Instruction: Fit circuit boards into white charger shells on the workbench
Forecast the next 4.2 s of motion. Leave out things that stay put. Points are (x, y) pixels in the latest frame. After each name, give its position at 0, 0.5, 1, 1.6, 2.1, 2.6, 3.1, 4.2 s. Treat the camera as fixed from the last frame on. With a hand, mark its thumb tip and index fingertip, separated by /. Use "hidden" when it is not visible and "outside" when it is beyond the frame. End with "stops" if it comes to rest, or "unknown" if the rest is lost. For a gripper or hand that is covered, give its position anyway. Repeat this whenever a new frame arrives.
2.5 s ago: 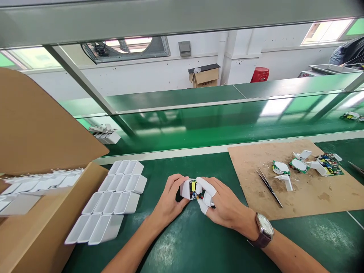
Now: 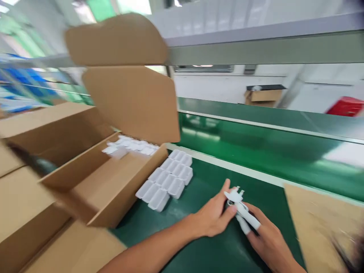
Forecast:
white charger shell: (233, 205) (238, 209) (239, 211) (240, 211) (241, 210) (245, 215) (250, 202) (283, 194)
circuit board with white plug cap: (234, 199) (239, 203) (235, 207) (237, 208) (238, 204) (246, 198) (261, 190) (288, 186)
left hand: (236, 211)/(233, 184) (235, 212)/(227, 181) (234, 207)/(228, 184) (235, 206)/(229, 186) (239, 213)/(229, 184) (243, 222)/(237, 193) (242, 222)/(236, 191) (187, 193)/(180, 193)
right hand: (250, 224)/(241, 208) (249, 221)/(239, 210) (244, 222)/(236, 207) (247, 224)/(250, 202) (244, 219)/(239, 204) (255, 213)/(242, 209) (258, 208)/(255, 197) (267, 216)/(260, 203)

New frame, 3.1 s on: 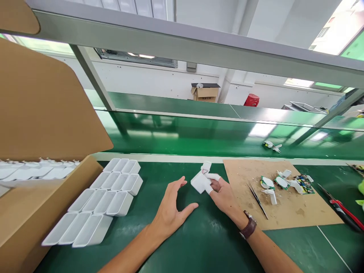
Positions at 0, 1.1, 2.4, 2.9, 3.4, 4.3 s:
white charger shell: (199, 182) (221, 166) stops
circuit board with white plug cap: (205, 169) (223, 160) stops
white charger shell: (121, 203) (122, 201) (191, 187) (186, 186) (182, 185) (180, 188)
circuit board with white plug cap: (271, 146) (271, 146) (271, 146) hidden hidden (202, 189)
left hand: (193, 202)/(185, 178) (130, 203)/(122, 206) (192, 210)/(190, 172) unknown

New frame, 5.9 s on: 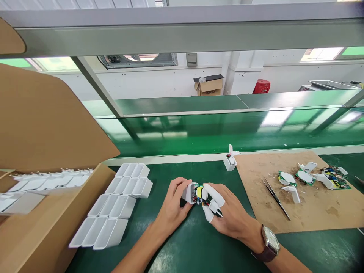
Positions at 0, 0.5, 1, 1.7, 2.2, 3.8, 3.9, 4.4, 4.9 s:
white charger shell: (189, 193) (191, 195) (192, 195) (194, 196) (195, 197) (195, 194) (200, 195) stops
circuit board with white plug cap: (201, 195) (205, 194) (205, 193) (206, 194) (207, 195) (196, 188) (198, 192) (195, 193) (196, 184)
right hand: (212, 204)/(203, 185) (213, 205)/(203, 182) (214, 206)/(203, 182) (213, 206)/(203, 183) (210, 208)/(201, 187) (199, 206)/(198, 199) (202, 206)/(199, 201) (201, 205)/(195, 198) (202, 200)/(197, 190)

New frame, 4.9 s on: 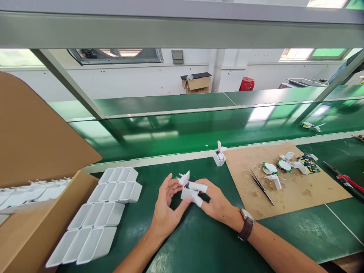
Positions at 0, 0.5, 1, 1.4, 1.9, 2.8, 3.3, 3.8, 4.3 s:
white charger shell: (189, 194) (192, 195) (186, 191) (184, 184) (212, 162) stops
circuit board with white plug cap: (185, 182) (183, 186) (194, 179) (185, 179) (215, 156) stops
white charger shell: (131, 191) (131, 191) (131, 191) (131, 191) (131, 191) (145, 191) (182, 189) stops
circuit board with white plug cap: (270, 170) (270, 170) (270, 170) (270, 170) (270, 170) (270, 170) (269, 168) (256, 172) (201, 191)
left hand: (187, 197)/(173, 176) (192, 201)/(177, 182) (188, 198)/(179, 178) (191, 189)/(181, 174) (219, 166)/(211, 153) (150, 196)/(145, 202) (190, 204)/(186, 197) (188, 203)/(188, 195) (187, 201)/(186, 197)
right hand: (193, 197)/(188, 188) (195, 189)/(186, 193) (192, 195)/(188, 185) (206, 190)/(202, 179) (223, 169)/(223, 156) (209, 193)/(203, 179) (271, 171)/(269, 169) (267, 167)/(256, 165) (217, 230)/(207, 201)

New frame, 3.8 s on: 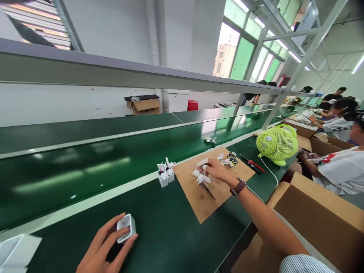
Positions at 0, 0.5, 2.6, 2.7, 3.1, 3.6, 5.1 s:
circuit board with white plug cap: (201, 175) (150, 217) (150, 217) (150, 217) (151, 216) (145, 207) (135, 225)
circuit board with white plug cap: (210, 140) (210, 140) (215, 167) (211, 169) stops
right hand: (205, 168)/(198, 169) (168, 249)/(156, 224) (219, 162)/(210, 160) (208, 172)/(199, 168) (158, 227)/(146, 209) (152, 210)/(138, 198) (149, 231)/(125, 217)

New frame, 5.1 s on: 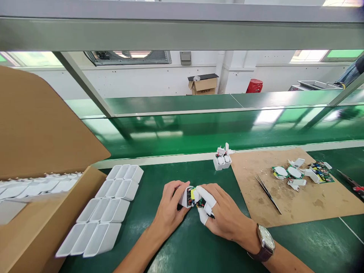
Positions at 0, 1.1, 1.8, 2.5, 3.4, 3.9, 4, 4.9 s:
white charger shell: (186, 196) (187, 197) (193, 198) (193, 194) stops
circuit board with white plug cap: (197, 197) (196, 196) (191, 200) (190, 187) (189, 187) (192, 192) (190, 193) (191, 190)
left hand: (188, 198)/(191, 183) (191, 199)/(191, 182) (193, 204)/(193, 180) (188, 195)/(174, 174) (192, 198)/(177, 174) (195, 201)/(177, 174) (191, 198)/(178, 175) (183, 194)/(177, 175)
right hand: (208, 210)/(194, 189) (208, 207)/(196, 185) (204, 203)/(196, 191) (200, 201)/(190, 196) (200, 200)/(193, 190) stops

